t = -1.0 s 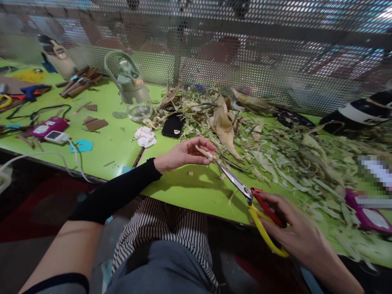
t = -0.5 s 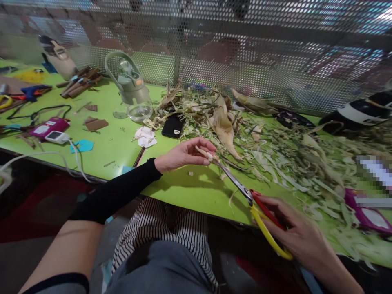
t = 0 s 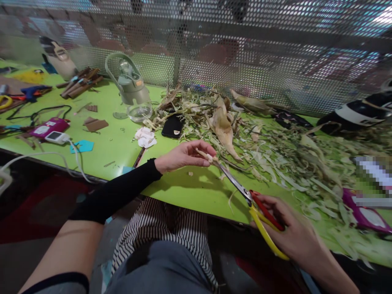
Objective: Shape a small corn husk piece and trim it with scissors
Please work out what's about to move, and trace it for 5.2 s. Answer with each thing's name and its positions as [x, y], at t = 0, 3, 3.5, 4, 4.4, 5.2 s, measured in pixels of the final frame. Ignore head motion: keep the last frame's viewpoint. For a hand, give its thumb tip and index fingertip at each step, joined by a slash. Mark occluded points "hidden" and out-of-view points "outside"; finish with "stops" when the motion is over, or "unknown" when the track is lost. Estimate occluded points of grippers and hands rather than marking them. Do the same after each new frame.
right hand: [248, 210]/[249, 197] [265, 219]/[249, 216] unknown

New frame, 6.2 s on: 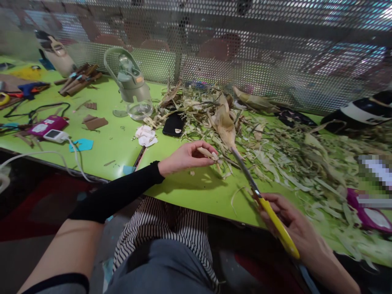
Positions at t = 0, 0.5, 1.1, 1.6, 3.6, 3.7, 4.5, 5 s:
red and yellow handled scissors: [261, 200] [244, 206] [236, 201] [233, 202] [252, 203] [269, 192] [230, 150] [234, 146]
small corn husk piece: [210, 155] [205, 149] [204, 151] [203, 154] [207, 147] [209, 149] [211, 152] [212, 157]
left hand: [217, 163]/[214, 154] [214, 154]/[210, 144] [216, 154]/[208, 144] [213, 154]/[209, 146] [213, 151]/[212, 143] [215, 154]/[212, 146] [217, 156]/[208, 151] [218, 163]/[210, 153]
right hand: [256, 206]/[256, 200] [249, 219]/[229, 205] [244, 214]/[223, 209] [242, 213]/[221, 210] [249, 215]/[243, 207] [240, 195]/[250, 190] [211, 155]/[227, 143] [213, 156]/[223, 147]

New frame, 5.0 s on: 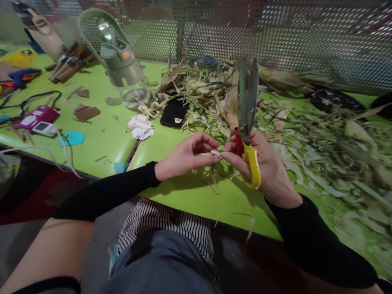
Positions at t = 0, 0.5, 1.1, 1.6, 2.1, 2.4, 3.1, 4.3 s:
red and yellow handled scissors: [246, 140] [243, 140] [237, 148] [241, 147] [249, 135] [250, 139] [248, 145] [243, 146]
small corn husk piece: [216, 154] [220, 158] [215, 152] [220, 156] [213, 143] [214, 143] [216, 150] [218, 152]
left hand: [223, 161]/[215, 147] [218, 161]/[220, 158] [224, 157]/[214, 150] [217, 157]/[218, 158] [218, 147]/[209, 142] [220, 146]/[211, 140] [223, 152]/[215, 146] [223, 154]/[213, 149]
right hand: [217, 153]/[231, 141] [216, 158]/[228, 151] [218, 159]/[234, 143] [216, 157]/[231, 145] [222, 147]/[237, 136] [219, 151]/[241, 137] [219, 154]/[238, 140] [219, 157]/[238, 142]

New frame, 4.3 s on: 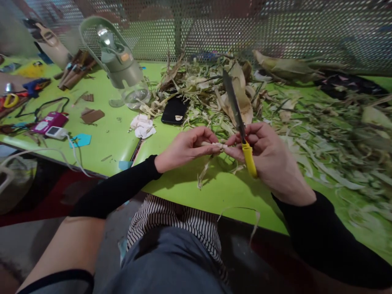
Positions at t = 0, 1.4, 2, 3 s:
red and yellow handled scissors: [244, 139] [251, 135] [240, 141] [248, 131]
small corn husk piece: [219, 147] [220, 148] [216, 150] [215, 138]
left hand: [224, 148]/[215, 144] [225, 150]/[219, 147] [226, 151]/[212, 150] [224, 143]/[223, 140]
right hand: [219, 151]/[240, 136] [221, 151]/[236, 135] [213, 152]/[231, 138] [220, 139]/[239, 131]

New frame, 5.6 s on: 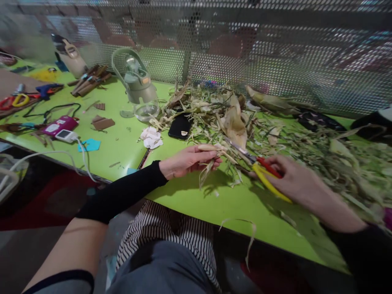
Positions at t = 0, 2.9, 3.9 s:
red and yellow handled scissors: [256, 165] [247, 175] [233, 182]
small corn husk piece: [214, 150] [203, 133] [208, 142]
left hand: [218, 153]/[222, 152] [205, 130]/[201, 131] [212, 141]/[209, 145]
right hand: [245, 167]/[263, 168] [239, 184]/[239, 178] [225, 190]/[233, 184]

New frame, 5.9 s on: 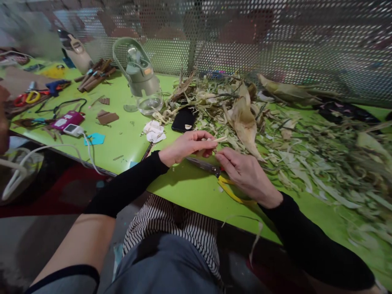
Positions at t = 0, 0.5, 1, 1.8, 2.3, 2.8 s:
left hand: [224, 142]/[214, 146] [220, 145]/[226, 139] [226, 137]/[229, 142] [216, 132]/[226, 137] [220, 141]/[223, 140] [225, 147]/[227, 140]
right hand: [215, 153]/[220, 164] [225, 141]/[224, 155] [217, 146]/[221, 159] [236, 133]/[235, 133] [226, 140]/[228, 138] [230, 138]/[229, 137]

